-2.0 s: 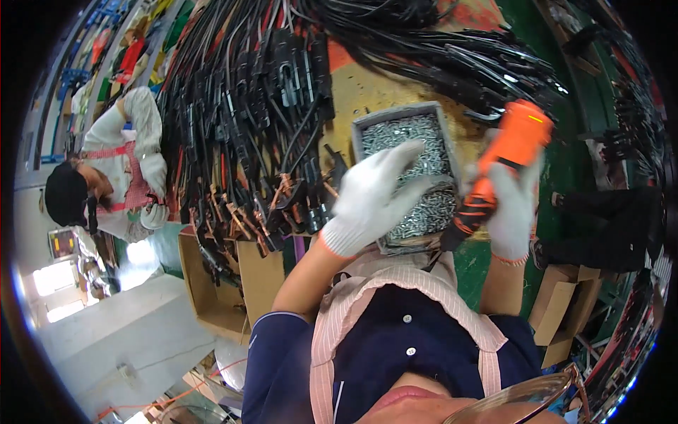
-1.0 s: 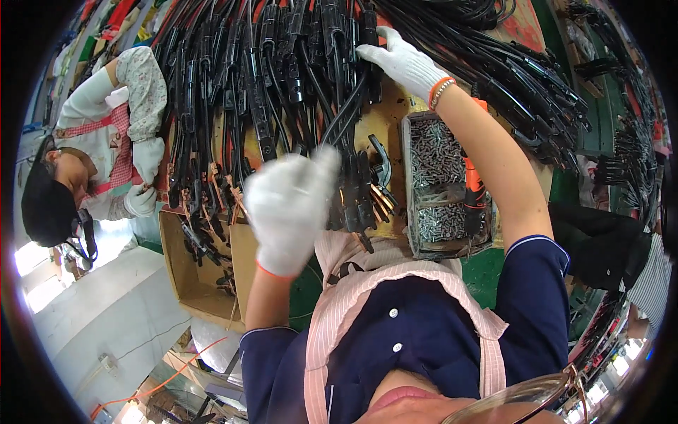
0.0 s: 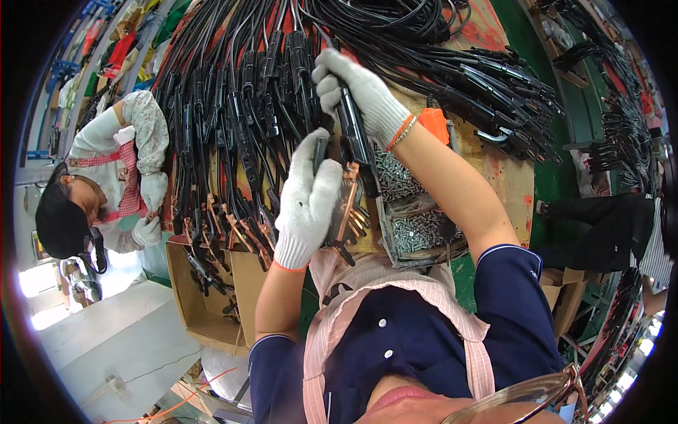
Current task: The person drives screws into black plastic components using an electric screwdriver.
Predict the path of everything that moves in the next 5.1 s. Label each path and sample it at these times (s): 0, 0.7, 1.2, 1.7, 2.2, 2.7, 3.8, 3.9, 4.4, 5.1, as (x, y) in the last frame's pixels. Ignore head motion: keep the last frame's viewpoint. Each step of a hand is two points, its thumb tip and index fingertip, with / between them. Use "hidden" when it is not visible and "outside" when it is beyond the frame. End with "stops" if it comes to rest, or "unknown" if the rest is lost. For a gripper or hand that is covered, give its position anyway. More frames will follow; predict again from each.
orange and black electric screwdriver: (440, 159) (440, 159) (440, 159) (448, 168) (538, 213) (541, 239) (528, 235) (524, 233) (515, 242) (537, 177)
black plastic clamp handle with cable: (354, 129) (355, 130) (371, 126) (392, 160) (397, 166) (393, 165) (400, 174) (400, 174) (400, 171) (391, 164)
left hand: (332, 162)/(323, 135) (328, 129)/(310, 103) (355, 139)/(352, 116) (430, 224)/(385, 162) (427, 222)/(413, 182) (415, 200)/(409, 207) (375, 181)/(409, 186) (374, 181)/(408, 186) (379, 182)/(400, 179) (408, 196)/(412, 207)
right hand: (328, 52)/(322, 70) (342, 53)/(343, 57) (361, 47)/(362, 47) (436, 165)/(460, 121) (566, 214)/(553, 160) (527, 232)/(562, 200) (536, 230)/(574, 202) (530, 229)/(563, 193) (490, 225)/(528, 191) (513, 157)/(546, 129)

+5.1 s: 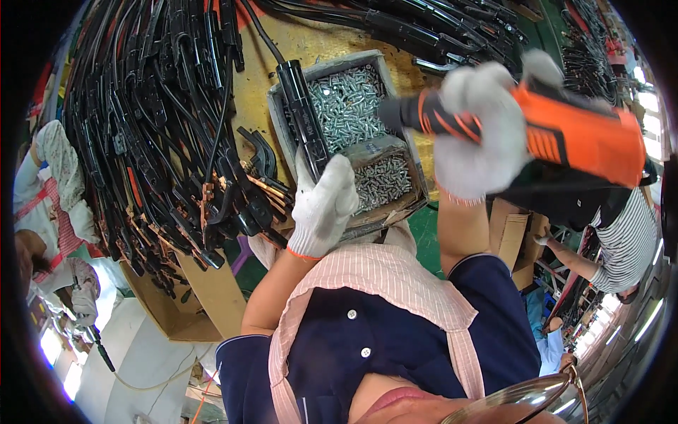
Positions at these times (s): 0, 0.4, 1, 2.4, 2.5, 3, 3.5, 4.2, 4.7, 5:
orange and black electric screwdriver: (519, 127) (459, 52) (493, 68) hidden hidden (516, 120) (517, 148) (499, 92) (478, 64) (485, 83)
black plastic clamp handle with cable: (304, 119) (303, 125) (331, 127) hidden hidden (328, 104) (344, 108) (309, 124) stops
left hand: (332, 154)/(340, 166) (338, 170)/(338, 165) (365, 154)/(338, 126) (349, 115)/(345, 95) (373, 129)/(332, 96) (367, 144)/(337, 116) (376, 150)/(346, 119) (351, 165)/(338, 155) (351, 171)/(340, 161) (351, 172)/(338, 159)
right hand: (472, 93)/(521, 53) (418, 36)/(452, 3) (456, 54)/(459, 38) (306, 30)/(278, 28) (348, 19)/(319, 13) (539, 101)/(529, 75) (535, 125)/(535, 99) (483, 71)/(563, 67) (462, 44)/(530, 32) (482, 68)/(519, 49)

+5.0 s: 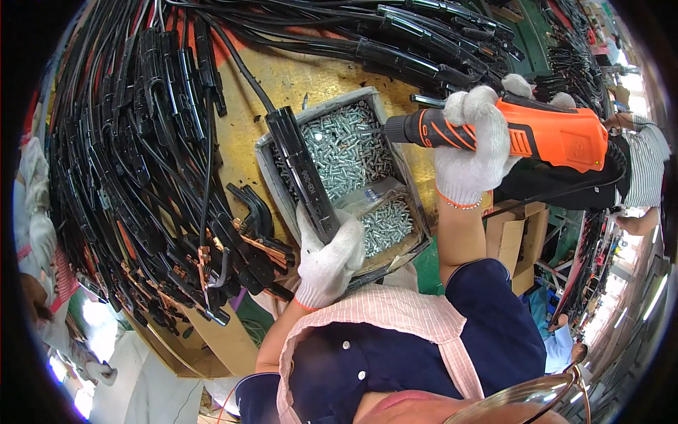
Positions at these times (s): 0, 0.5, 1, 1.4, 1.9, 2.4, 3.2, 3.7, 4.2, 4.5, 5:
orange and black electric screwdriver: (500, 130) (514, 146) (526, 224) (516, 227) (510, 254) (510, 254) (537, 238) (526, 231) (521, 233) (525, 257) (520, 234)
black plastic clamp handle with cable: (303, 173) (308, 171) (316, 161) (318, 162) (321, 162) (323, 160) (300, 175) (293, 174) (294, 174) (296, 171) (314, 162)
left hand: (354, 221)/(338, 207) (358, 219)/(339, 204) (371, 216)/(322, 177) (371, 215)/(326, 177) (370, 213)/(321, 175) (373, 219)/(326, 176) (352, 226)/(330, 186) (343, 239)/(317, 191) (343, 233)/(320, 190) (349, 224)/(331, 192) (370, 214)/(314, 179)
right hand: (497, 114)/(534, 86) (526, 128)/(584, 112) (560, 223)/(614, 186) (535, 218)/(597, 189) (510, 279)/(628, 210) (506, 323)/(649, 247) (559, 260)/(629, 218) (557, 274)/(593, 212) (556, 278)/(590, 217) (531, 288)/(597, 249) (536, 244)/(629, 196)

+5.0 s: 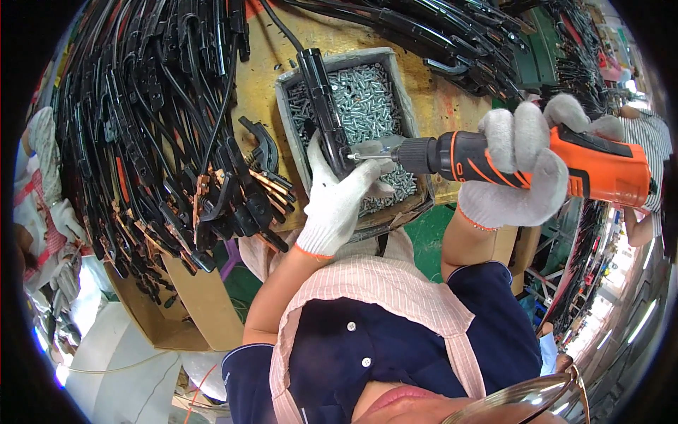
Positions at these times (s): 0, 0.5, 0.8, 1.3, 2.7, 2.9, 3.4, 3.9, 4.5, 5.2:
orange and black electric screwdriver: (528, 162) (507, 151) (506, 152) (570, 196) (387, 123) (372, 125) stops
black plastic clamp handle with cable: (326, 112) (331, 114) (330, 111) (363, 91) hidden hidden hidden hidden hidden hidden
black plastic clamp handle with cable: (239, 25) (239, 25) (239, 25) (239, 25) (239, 25) (239, 25) outside (267, 61) (252, 77) (245, 90)
left hand: (377, 164)/(323, 133) (376, 169)/(332, 135) (372, 166)/(332, 131) (404, 165)/(345, 112) (147, 219)/(117, 194) (200, 224)/(181, 204) (216, 178)/(200, 160) (227, 163)/(206, 117) (213, 138)/(200, 103) (188, 108)/(181, 79)
right hand: (544, 160)/(621, 133) (494, 135)/(553, 86) (452, 142)/(563, 80) (567, 190)/(607, 173) (355, 112)/(370, 63) (305, 82)/(309, 20) outside (233, 33)/(238, 47) (215, 9)/(216, 27) (203, 13)/(203, 24)

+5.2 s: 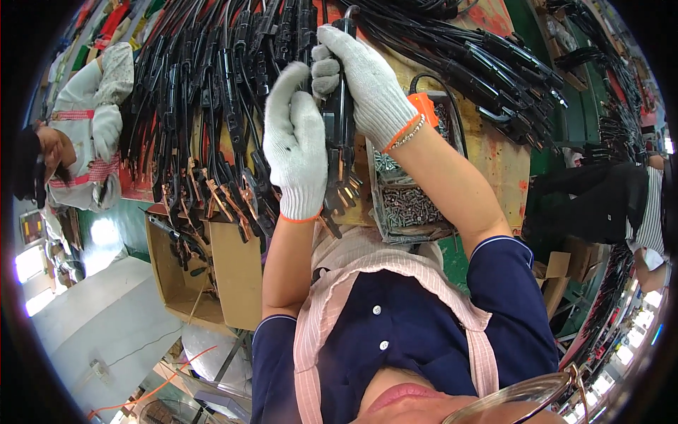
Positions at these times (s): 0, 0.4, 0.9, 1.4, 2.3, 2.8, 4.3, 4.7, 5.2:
orange and black electric screwdriver: (429, 138) (429, 138) (435, 153) (546, 178) (543, 222) (543, 219) (525, 225) (518, 224) (551, 180)
black plastic clamp handle with cable: (340, 101) (358, 98) (386, 131) (393, 129) (389, 134) (393, 136) (403, 143) (399, 141) (398, 136)
left hand: (305, 99)/(303, 76) (402, 134)/(356, 103) (398, 180)/(393, 167) (398, 173)/(397, 179) (409, 188)/(406, 178) (418, 178)/(404, 164) (379, 154)/(403, 152) (381, 156)/(396, 153) (404, 168)/(393, 159)
right hand: (326, 33)/(323, 41) (353, 33)/(354, 24) (405, 152)/(423, 112) (585, 181)/(572, 145) (539, 205)/(590, 204) (547, 205)/(597, 205) (548, 215)/(585, 205) (511, 209)/(544, 205) (559, 170)/(610, 142)

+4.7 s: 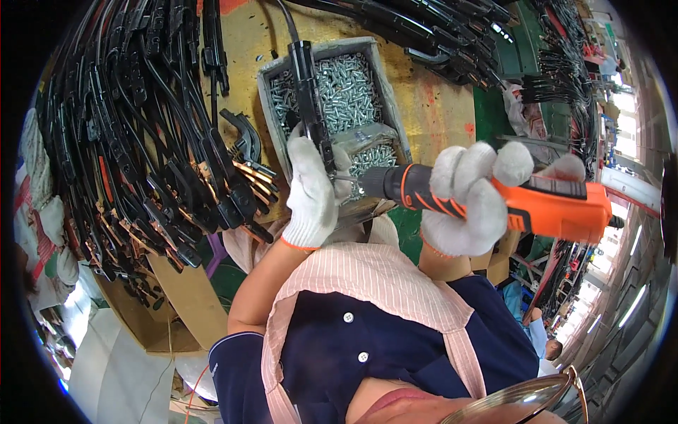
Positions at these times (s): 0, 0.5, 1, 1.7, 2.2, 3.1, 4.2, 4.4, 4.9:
orange and black electric screwdriver: (489, 196) (524, 127) (479, 69) (513, 125) (498, 146) (490, 149) (567, 207) (531, 140) (346, 104)
black plastic clamp handle with cable: (311, 108) (309, 102) (302, 116) (310, 103) (313, 103) (317, 105) (438, 24) hidden hidden
left hand: (291, 134)/(312, 121) (323, 140)/(310, 130) (348, 164)/(301, 143) (355, 154)/(301, 127) (355, 156)/(305, 125) (356, 156)/(315, 127) (518, 87)/(485, 57) (403, 114)/(395, 69) (268, 155)/(251, 150)
right hand: (481, 184)/(525, 173) (540, 123)/(597, 88) (461, 48)/(523, 33) (549, 111)/(591, 96) (518, 129)/(580, 114) (482, 137)/(540, 106) (597, 211)/(601, 202) (548, 134)/(551, 104) (340, 99)/(359, 35)

